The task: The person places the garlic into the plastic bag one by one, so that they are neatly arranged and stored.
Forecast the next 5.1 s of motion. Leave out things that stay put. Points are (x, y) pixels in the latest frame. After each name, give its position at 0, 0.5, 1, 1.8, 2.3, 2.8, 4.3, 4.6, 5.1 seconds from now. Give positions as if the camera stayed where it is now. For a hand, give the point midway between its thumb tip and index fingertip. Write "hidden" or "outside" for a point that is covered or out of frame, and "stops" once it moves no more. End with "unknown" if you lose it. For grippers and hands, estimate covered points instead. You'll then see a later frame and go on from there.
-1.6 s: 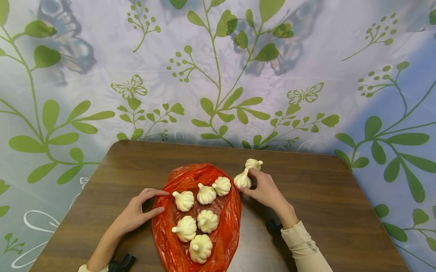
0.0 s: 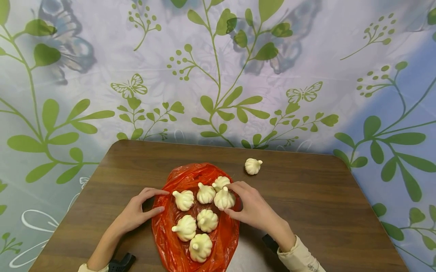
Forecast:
right hand: (227, 199) (225, 205) (227, 204) (247, 183) (267, 175) (266, 172) (252, 166) (252, 167) (251, 173)

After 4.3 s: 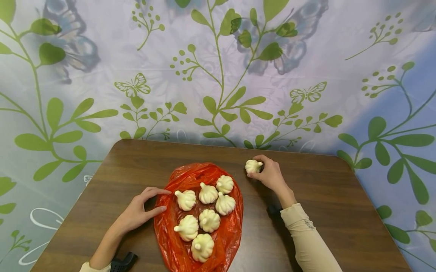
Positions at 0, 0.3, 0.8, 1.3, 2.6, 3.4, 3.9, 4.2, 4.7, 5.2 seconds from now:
white garlic bulb: (253, 167) (253, 168) (254, 173) (252, 180) (230, 227) stops
right hand: (254, 167) (254, 167) (253, 173) (251, 181) (228, 228) (232, 229) (233, 229) (244, 213) (264, 194) (274, 193)

